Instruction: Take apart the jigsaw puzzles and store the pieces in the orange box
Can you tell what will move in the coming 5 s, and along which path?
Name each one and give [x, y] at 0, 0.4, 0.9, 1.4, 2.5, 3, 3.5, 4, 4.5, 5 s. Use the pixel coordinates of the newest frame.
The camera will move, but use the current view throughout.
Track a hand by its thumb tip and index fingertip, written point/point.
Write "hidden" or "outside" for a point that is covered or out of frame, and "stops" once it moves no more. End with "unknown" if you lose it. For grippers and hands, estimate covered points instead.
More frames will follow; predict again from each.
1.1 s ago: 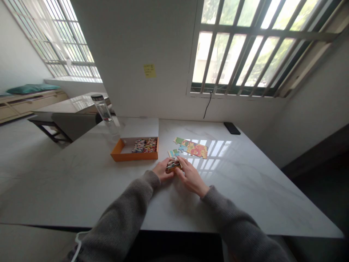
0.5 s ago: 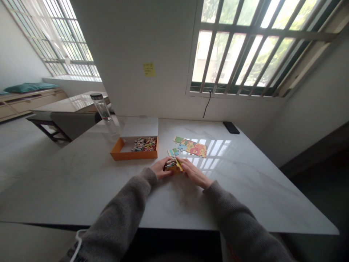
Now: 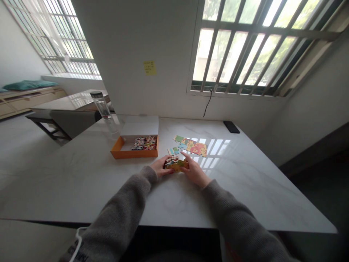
green and teal puzzle piece: [174, 151] [174, 151] [174, 151] [180, 150] [174, 169] [173, 169] [172, 170] [173, 170] hidden hidden
red puzzle piece: hidden hidden hidden hidden hidden hidden hidden [185, 161] [173, 160] [172, 168]
green corner puzzle piece: [179, 138] [179, 138] [179, 138] [179, 138] [178, 137] [195, 141] stops
right hand: [183, 167]/[181, 153] [177, 169]/[174, 163] [177, 153]/[174, 147] [182, 150]/[181, 150] [197, 157]/[198, 153] [190, 169]/[191, 164] [184, 161]/[182, 157] [187, 155]/[183, 150] [176, 170]/[167, 161] [175, 171]/[172, 163]

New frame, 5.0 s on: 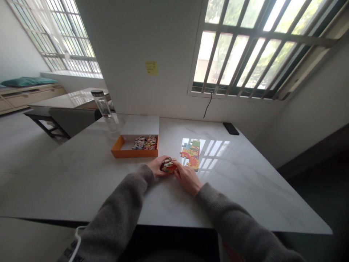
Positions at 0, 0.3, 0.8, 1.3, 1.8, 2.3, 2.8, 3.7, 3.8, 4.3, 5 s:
yellow and orange puzzle piece: [194, 166] [194, 163] [195, 158] [173, 166] [172, 170] [174, 170] hidden hidden hidden hidden hidden
red and yellow puzzle piece: hidden hidden hidden hidden hidden hidden hidden hidden hidden [183, 158] [177, 165]
right hand: [175, 172]/[172, 163] [187, 165]/[183, 160] [195, 161]/[192, 159] [182, 169]/[171, 161] [176, 177]/[168, 165] [176, 173]/[179, 153] [185, 157]/[185, 147] [185, 157]/[183, 156] [185, 157]/[183, 157] [184, 157]/[181, 158] [180, 166]/[176, 164]

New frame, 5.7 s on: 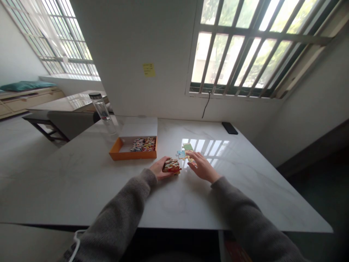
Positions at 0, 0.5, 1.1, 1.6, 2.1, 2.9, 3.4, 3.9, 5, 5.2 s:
assembled jigsaw section: [188, 154] [188, 151] [188, 151] [188, 151] [185, 151] [193, 158] [193, 158] [193, 156] hidden hidden
blue puzzle piece: [181, 154] [181, 154] [181, 154] [181, 154] [182, 151] [182, 153] [176, 170] [175, 172] hidden hidden
right hand: [189, 164]/[184, 155] [191, 155]/[189, 156] [180, 170]/[172, 162] [179, 170]/[172, 157] [182, 154]/[181, 146] [182, 150]/[182, 150] [181, 169]/[183, 169] [193, 164]/[192, 158] [177, 163]/[179, 153] [178, 163]/[175, 152]

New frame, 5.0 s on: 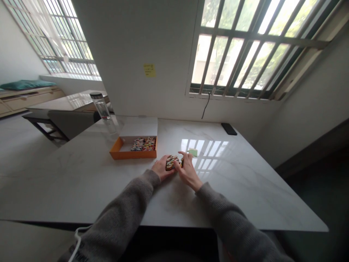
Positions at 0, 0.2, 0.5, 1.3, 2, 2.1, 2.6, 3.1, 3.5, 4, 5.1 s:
orange puzzle box: [135, 147] [135, 147] [135, 147] [135, 147] [135, 147] [135, 147] [135, 147] [135, 147] [135, 147] [135, 147] [163, 165]
stack of puzzle pieces: [173, 162] [171, 162] [174, 164] [193, 165] [200, 161] [199, 161] [193, 162] [187, 164] [183, 163] [175, 166] hidden
green corner puzzle piece: [193, 153] [193, 153] [193, 153] [193, 153] [185, 153] [181, 156] [189, 166] [185, 167] [183, 169] [174, 173] hidden
left hand: [175, 169]/[172, 157] [175, 173]/[172, 155] [177, 172]/[175, 157] [186, 155]/[187, 148] [185, 154]/[186, 147] [183, 155]/[182, 150] [187, 168]/[188, 166] [186, 170]/[183, 152] [183, 172]/[181, 152] [176, 176]/[179, 155] unknown
right hand: [177, 162]/[179, 152] [178, 163]/[175, 152] [181, 170]/[178, 157] [191, 173]/[189, 156] [200, 166]/[201, 150] [198, 166]/[201, 149] [195, 169]/[193, 152] [194, 168]/[187, 155] [187, 156]/[183, 152] [178, 160]/[176, 152] [188, 169]/[187, 169]

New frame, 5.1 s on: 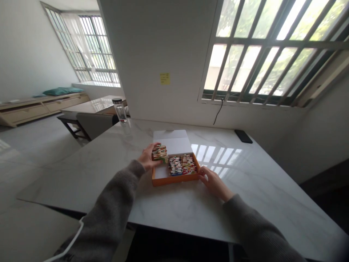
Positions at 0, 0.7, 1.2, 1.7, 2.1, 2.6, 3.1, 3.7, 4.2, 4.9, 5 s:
orange puzzle box: [175, 169] [178, 170] [177, 171] [184, 171] [187, 170] [187, 176] [187, 176] [184, 174] [183, 171] [187, 176] [187, 177]
stack of puzzle pieces: hidden [165, 168] [164, 169] [172, 168] [174, 166] hidden hidden hidden hidden hidden hidden
right hand: [199, 176]/[199, 175] [202, 178]/[202, 177] [201, 178]/[202, 180] [206, 183]/[208, 187] [214, 155]/[211, 153] [209, 178]/[206, 167] [207, 187]/[205, 174] [204, 183]/[200, 168] [196, 181]/[187, 169] [198, 190]/[201, 172] [199, 192]/[199, 176]

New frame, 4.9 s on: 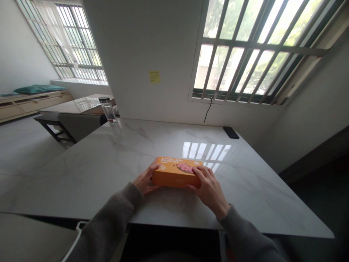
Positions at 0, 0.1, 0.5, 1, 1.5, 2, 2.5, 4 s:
orange puzzle box: [177, 172] [178, 173] [180, 168] [181, 147] [181, 146] stops
left hand: [160, 188]/[160, 165] [162, 196]/[158, 164] [159, 179]/[165, 164] [166, 155]/[167, 145] [165, 155]/[166, 145] [164, 151]/[167, 143] [164, 153]/[163, 144] [164, 154]/[164, 144]
right hand: [189, 184]/[190, 167] [189, 186]/[189, 171] [195, 181]/[190, 169] [193, 156]/[190, 149] [196, 155]/[191, 147] [198, 155]/[192, 145] [197, 155]/[195, 145] [196, 156]/[196, 146]

